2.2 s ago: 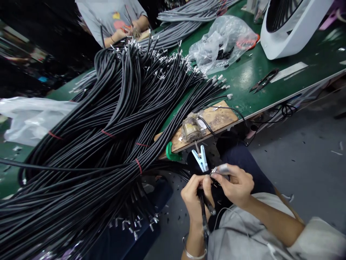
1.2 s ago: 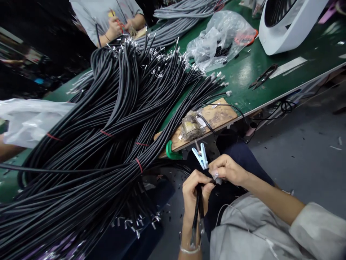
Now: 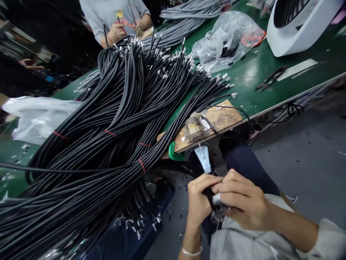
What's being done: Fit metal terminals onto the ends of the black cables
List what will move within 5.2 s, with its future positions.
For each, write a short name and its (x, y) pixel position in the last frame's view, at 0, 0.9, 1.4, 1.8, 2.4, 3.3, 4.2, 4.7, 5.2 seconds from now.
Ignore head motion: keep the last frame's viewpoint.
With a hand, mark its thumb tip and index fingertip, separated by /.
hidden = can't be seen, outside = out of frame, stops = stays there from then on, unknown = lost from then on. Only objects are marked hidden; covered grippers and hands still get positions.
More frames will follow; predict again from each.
small bunch of black cables: (211, 195) (208, 202) (202, 201) (202, 201) (206, 201) (203, 196) (197, 191) (207, 194) (204, 201)
left hand: (222, 186)/(225, 185) (216, 184)/(218, 188) (214, 184)/(219, 200) (212, 184)/(216, 189) (217, 183)/(219, 188) (221, 189)/(218, 192) (208, 182)/(207, 182) (222, 191)/(213, 191) (216, 188)/(219, 189)
right hand: (220, 211)/(215, 203) (220, 173)/(216, 183) (217, 179)/(221, 181) (221, 181)/(221, 183) (224, 177)/(225, 184) (218, 177)/(227, 188) (214, 145)/(204, 162) (211, 195)/(209, 193) (217, 172)/(221, 179)

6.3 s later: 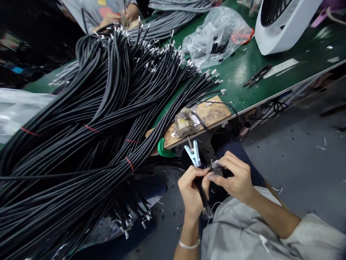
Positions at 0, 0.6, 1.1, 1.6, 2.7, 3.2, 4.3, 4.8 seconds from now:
small bunch of black cables: (200, 186) (197, 188) (198, 186) (193, 188) (191, 188) (184, 188) (200, 185) (201, 189)
left hand: (211, 172)/(210, 175) (204, 171)/(209, 184) (209, 172)/(207, 178) (210, 177)/(205, 186) (206, 180)/(207, 186) (200, 180)/(198, 181) (210, 184)/(210, 181) (208, 184)/(209, 185)
right hand: (213, 168)/(215, 169) (215, 160)/(207, 164) (210, 166)/(210, 171) (213, 162)/(214, 163) (207, 171)/(212, 183) (192, 145)/(189, 158) (213, 176)/(212, 182) (209, 172)/(207, 181)

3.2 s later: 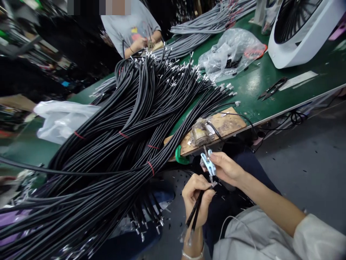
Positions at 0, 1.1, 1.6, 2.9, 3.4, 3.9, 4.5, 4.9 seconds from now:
small bunch of black cables: (200, 196) (215, 196) (216, 200) (203, 199) (205, 189) (212, 195) (214, 196) (215, 189)
left hand: (215, 190)/(213, 191) (224, 195)/(224, 192) (222, 195)/(224, 196) (215, 190)/(209, 198) (216, 183)/(212, 189) (213, 185)/(218, 198) (223, 193)/(223, 196) (221, 189)/(221, 189)
right hand: (209, 155)/(204, 167) (228, 188)/(228, 194) (223, 183)/(222, 192) (208, 152)/(208, 166) (216, 147)/(207, 163) (219, 194)/(219, 195) (216, 176)/(224, 185) (218, 181)/(221, 184)

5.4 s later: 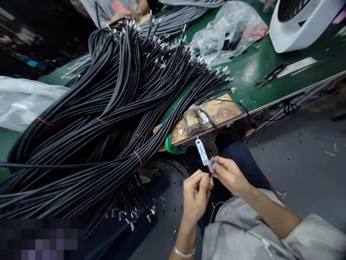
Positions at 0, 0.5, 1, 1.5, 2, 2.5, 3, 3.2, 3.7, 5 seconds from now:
small bunch of black cables: (209, 176) (209, 176) (204, 180) (201, 178) (203, 179) (197, 174) (198, 173) (199, 172) (204, 187) hidden
left hand: (208, 174)/(212, 190) (214, 180)/(210, 187) (212, 180)/(211, 183) (203, 177)/(207, 188) (210, 179)/(209, 185) (204, 173)/(202, 176) (203, 172)/(202, 174) (206, 169)/(206, 172) (197, 179)/(201, 183) (161, 169)/(149, 162)
right hand: (215, 165)/(210, 168) (211, 170)/(214, 174) (210, 163)/(213, 165) (207, 183)/(204, 179) (208, 167)/(214, 175) (202, 142)/(198, 156) (202, 144)/(194, 156) (203, 142)/(194, 155) (219, 149)/(213, 154) (210, 174)/(205, 169)

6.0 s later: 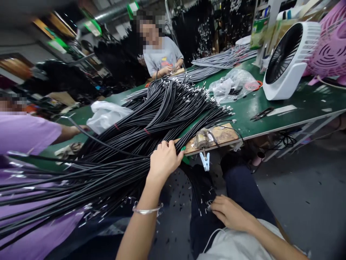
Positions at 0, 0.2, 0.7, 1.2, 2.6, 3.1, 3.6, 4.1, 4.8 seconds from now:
black cable bundle with red tie: (159, 160) (150, 163) (135, 129) (122, 91) (146, 131) (143, 134) (144, 133) (147, 134) (150, 134)
left hand: (182, 150)/(174, 143) (179, 158)/(168, 151) unknown
right hand: (215, 210)/(213, 217) (213, 204)/(206, 206) (179, 116)/(176, 111) (222, 101)/(215, 95) (224, 200)/(219, 190) (218, 198)/(215, 190) (222, 201)/(214, 199) (208, 174)/(214, 186) (208, 173)/(207, 177)

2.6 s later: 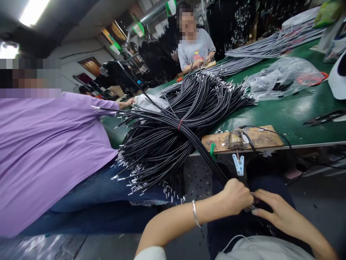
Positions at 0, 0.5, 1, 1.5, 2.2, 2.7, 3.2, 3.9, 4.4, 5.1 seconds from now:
black cable bundle with red tie: (180, 125) (179, 128) (180, 127) (181, 129) (184, 129) (185, 129) (184, 129) (186, 130) stops
left hand: (243, 202)/(241, 204) (252, 214)/(252, 197) (242, 213)/(255, 195) (238, 194)/(241, 191) (234, 187)/(237, 185) (233, 184)/(235, 196) (231, 182)/(232, 196) (232, 182)/(232, 194) (241, 189)/(239, 194) (239, 182)/(237, 188)
right hand: (254, 211)/(248, 198) (247, 207)/(243, 197) (256, 214)/(245, 208) (238, 179)/(245, 194) (241, 179)/(238, 182) (237, 182)/(239, 182) (243, 186)/(246, 171) (240, 183)/(237, 187) (241, 172)/(246, 184) (245, 156)/(236, 169)

